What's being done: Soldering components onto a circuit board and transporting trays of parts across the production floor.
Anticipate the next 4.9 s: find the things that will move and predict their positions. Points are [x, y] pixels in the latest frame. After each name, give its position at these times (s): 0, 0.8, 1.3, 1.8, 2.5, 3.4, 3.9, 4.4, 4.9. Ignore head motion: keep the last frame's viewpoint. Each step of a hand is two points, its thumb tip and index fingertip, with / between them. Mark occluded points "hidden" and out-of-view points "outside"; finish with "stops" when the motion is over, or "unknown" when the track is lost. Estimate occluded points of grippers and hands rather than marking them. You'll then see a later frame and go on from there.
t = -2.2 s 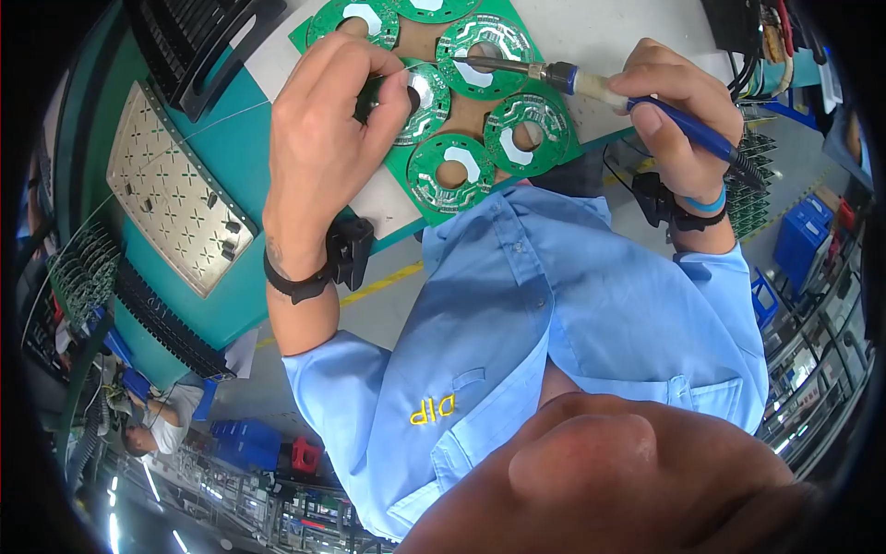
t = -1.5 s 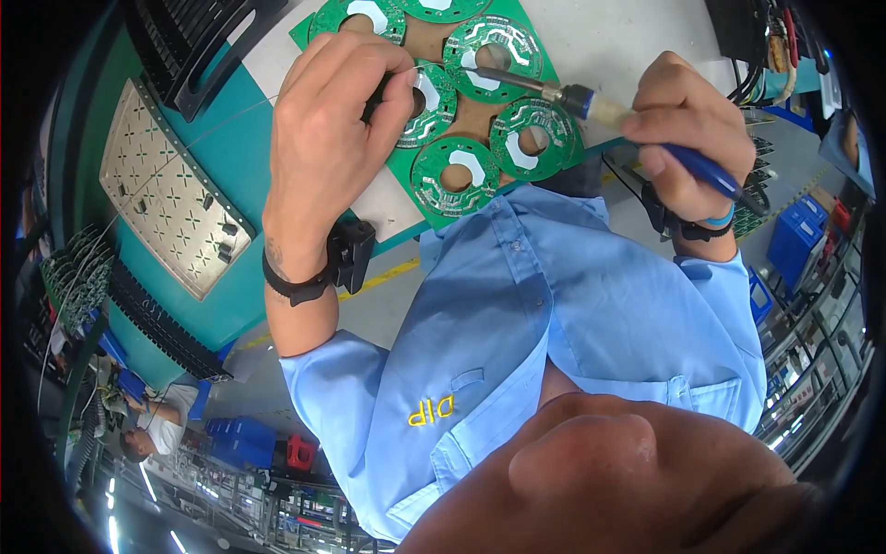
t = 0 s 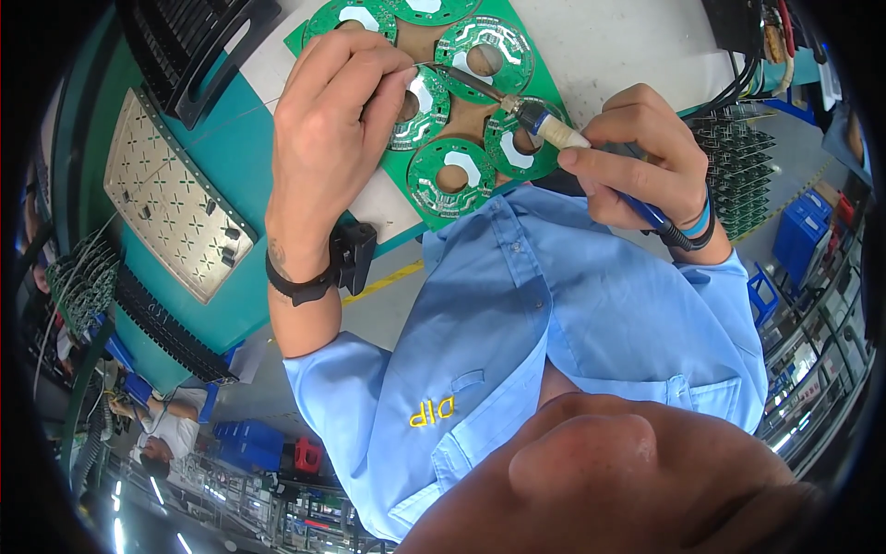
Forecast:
blue-handled soldering iron: [565, 136] [560, 137] [570, 141] [566, 140] [601, 148] [571, 140] [565, 135] [568, 141] [557, 150]
thin solder wire: [257, 107] [251, 109] [248, 121] [253, 120] [242, 125] [254, 119] [253, 117] [253, 111] [248, 127]
left hand: [404, 77]/[402, 66] [397, 72]/[392, 63] [392, 74]/[383, 65] [400, 80]/[398, 69] [390, 84]/[381, 71] [401, 83]/[396, 72] [405, 80]/[400, 69] [405, 79]/[404, 68] [393, 84]/[390, 70]
right hand: [595, 162]/[569, 160] [590, 165]/[563, 161] [598, 166]/[572, 164] [593, 162]/[568, 161] [623, 164]/[611, 159] [588, 162]/[577, 154] [585, 159]/[572, 150] [587, 164]/[569, 157] [578, 171]/[565, 163]

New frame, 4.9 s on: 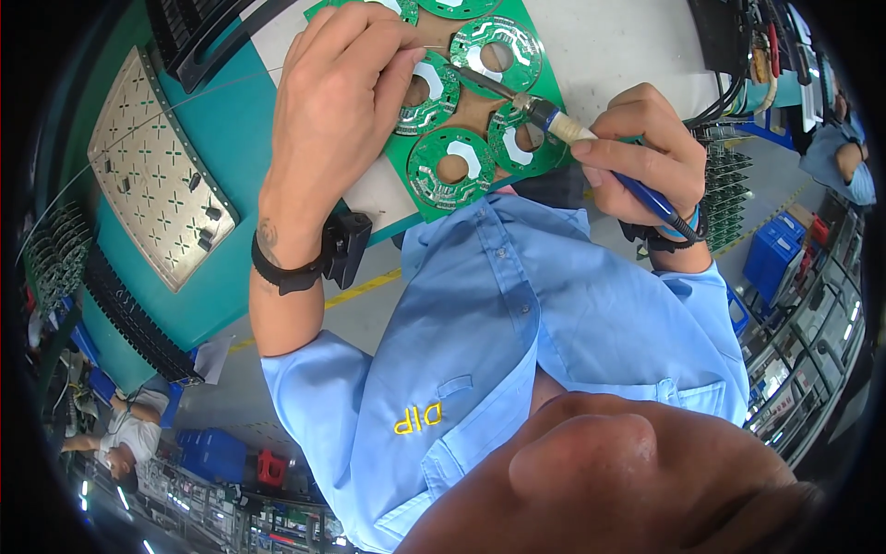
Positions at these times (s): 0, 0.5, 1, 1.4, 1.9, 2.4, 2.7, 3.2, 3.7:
blue-handled soldering iron: [573, 133] [707, 47] [624, 108] [610, 103] [600, 107] [598, 111] [624, 113] [603, 142] [583, 82]
thin solder wire: [260, 72] [255, 68] [281, 37] [292, 33] [295, 34] [296, 34] [260, 44] [226, 88] [218, 77]
left hand: [418, 53]/[419, 37] [409, 42]/[398, 29] [429, 35]/[434, 21] [437, 42]/[437, 26] [442, 42]/[446, 28] [443, 44]/[445, 30] [416, 25]/[411, 13] [366, 54]/[361, 41] [359, 31]/[343, 25]
right hand: [590, 156]/[582, 144] [713, 70]/[715, 44] [642, 129]/[640, 99] [635, 129]/[625, 93] [624, 136]/[618, 101] [623, 138]/[617, 105] [634, 133]/[639, 106] [626, 170]/[629, 139] [605, 112]/[602, 81]

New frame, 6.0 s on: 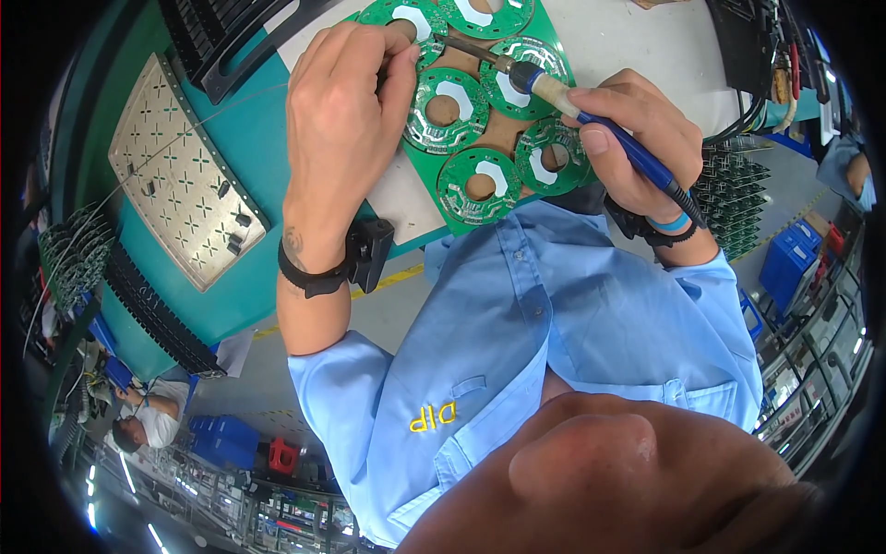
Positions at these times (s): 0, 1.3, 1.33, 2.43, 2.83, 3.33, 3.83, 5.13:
blue-handled soldering iron: [558, 96] [632, 89] [625, 91] [574, 85] [574, 85] [571, 85] [582, 90] [611, 44]
thin solder wire: hidden [257, 72] [256, 72] [258, 68] [261, 63] [263, 59] [252, 68] [251, 42]
right hand: [585, 125]/[576, 93] [655, 114]/[650, 87] [649, 114]/[643, 87] [599, 116]/[585, 92] [599, 116]/[588, 93] [599, 115]/[584, 94] [608, 120]/[598, 98] [651, 97]/[628, 52]

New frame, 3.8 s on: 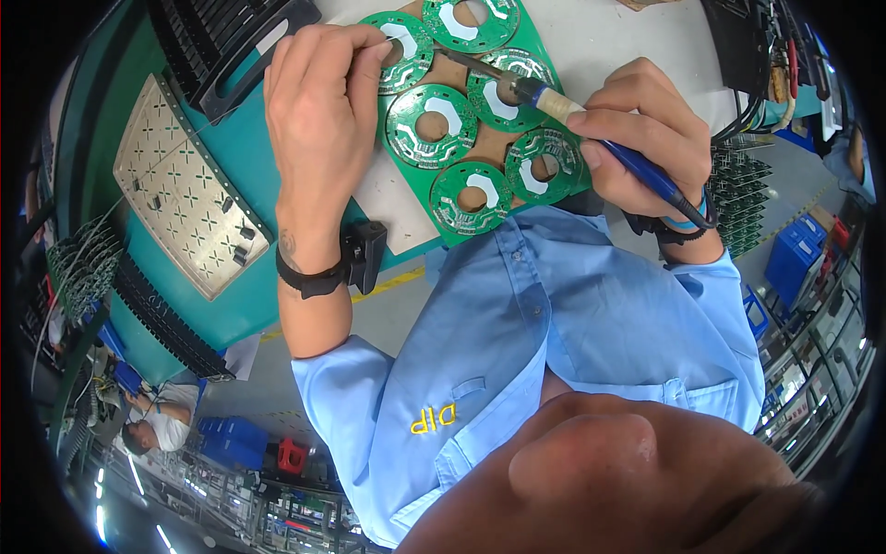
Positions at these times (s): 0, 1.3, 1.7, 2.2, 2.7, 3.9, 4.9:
blue-handled soldering iron: [563, 109] [591, 62] [569, 56] [561, 51] [555, 66] [544, 76] [705, 59]
thin solder wire: [249, 100] [246, 75] [246, 79] [247, 74] [250, 73] [246, 78] [238, 84]
left hand: [385, 49]/[378, 43] [388, 27]/[387, 18] [388, 15]/[386, 7] [392, 15]/[389, 8] [400, 14]/[398, 4] [393, 16]/[386, 8] [375, 25]/[374, 19]
right hand: [591, 137]/[578, 118] [632, 114]/[609, 69] [613, 108]/[585, 66] [606, 102]/[577, 58] [595, 110]/[572, 75] [584, 116]/[560, 86] [718, 107]/[718, 70]

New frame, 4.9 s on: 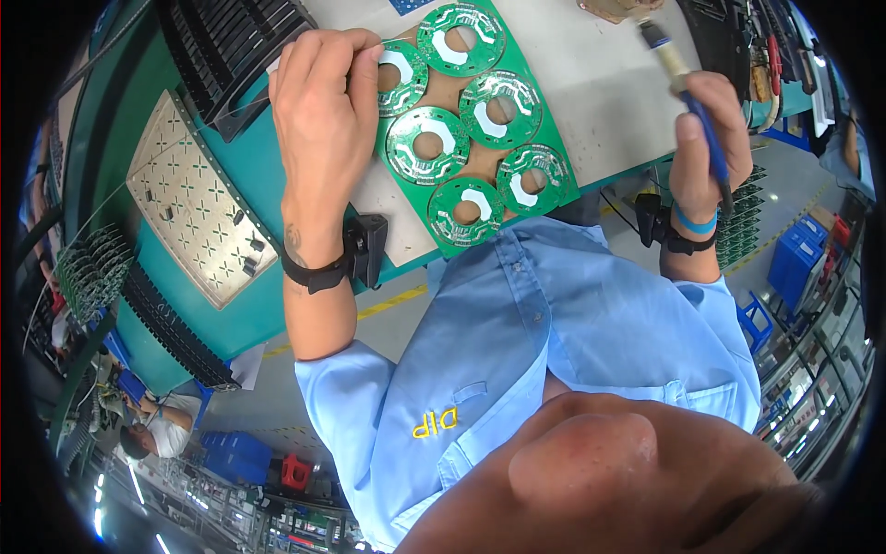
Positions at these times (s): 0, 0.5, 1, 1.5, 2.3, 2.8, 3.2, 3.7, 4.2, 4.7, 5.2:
blue-handled soldering iron: [674, 65] [559, 56] [565, 54] [555, 59] [540, 69] [534, 67] [536, 73] [624, 80] [696, 84] [685, 129] [650, 112]
thin solder wire: [255, 102] [256, 80] [264, 83] [272, 77] [274, 77] [274, 79] [273, 81] [256, 110] [233, 179] [188, 256] [213, 120]
left hand: [375, 50]/[374, 45] [377, 40]/[373, 34] [384, 38]/[373, 38] [388, 42]/[384, 36] [396, 42]/[393, 34] [398, 42]/[394, 34] [397, 45]/[397, 37] [373, 57]/[372, 47] [339, 88]/[336, 52] [264, 232]/[264, 200] [337, 81]/[341, 66]
right hand: [689, 110]/[687, 74] [601, 101]/[585, 66] [595, 92]/[586, 65] [589, 99]/[573, 69] [571, 108]/[558, 76] [567, 108]/[556, 74] [569, 110]/[557, 78] [654, 115]/[641, 79] [701, 115]/[701, 80] [689, 157]/[686, 119] [647, 143]/[644, 113]

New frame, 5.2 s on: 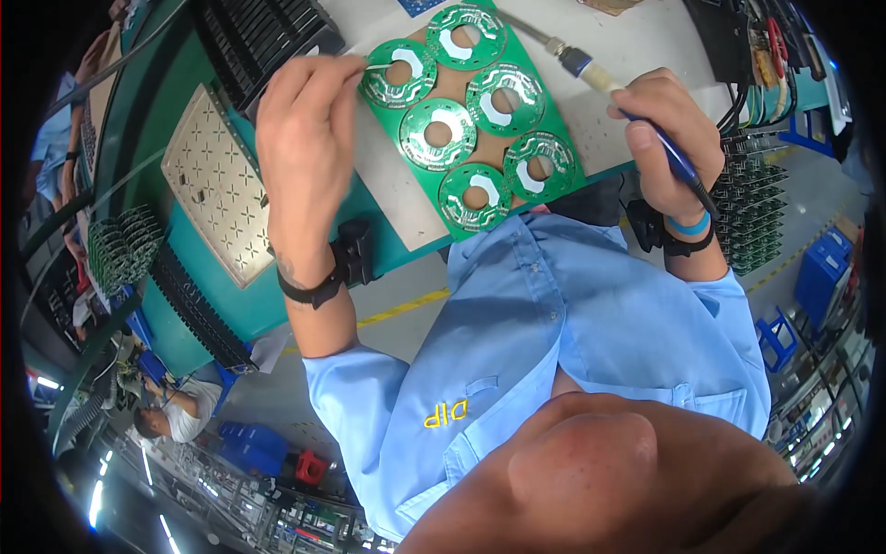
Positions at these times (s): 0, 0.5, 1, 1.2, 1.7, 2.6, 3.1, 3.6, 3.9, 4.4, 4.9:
blue-handled soldering iron: [605, 83] [526, 56] [508, 54] [506, 57] [502, 60] [673, 40] stops
thin solder wire: [244, 107] [284, 26] [287, 32] [288, 31] [287, 33] [251, 186] stops
left hand: [348, 80]/[351, 67] [386, 34]/[392, 23] [390, 39]/[398, 27] [392, 38]/[400, 27] [395, 42]/[402, 29] [375, 74]/[374, 49] [374, 78]/[365, 51] [377, 82]/[367, 57] [378, 79]/[369, 56] [385, 67]/[380, 46] [369, 89]/[364, 55]
right hand: [626, 122]/[617, 93] [561, 103]/[549, 77] [542, 97]/[529, 76] [542, 100]/[525, 77] [540, 105]/[524, 81] [707, 83]/[701, 51] [689, 59]/[637, 25] [574, 145]/[563, 136] [573, 143]/[566, 137] [581, 138]/[578, 134] [578, 146]/[575, 143]

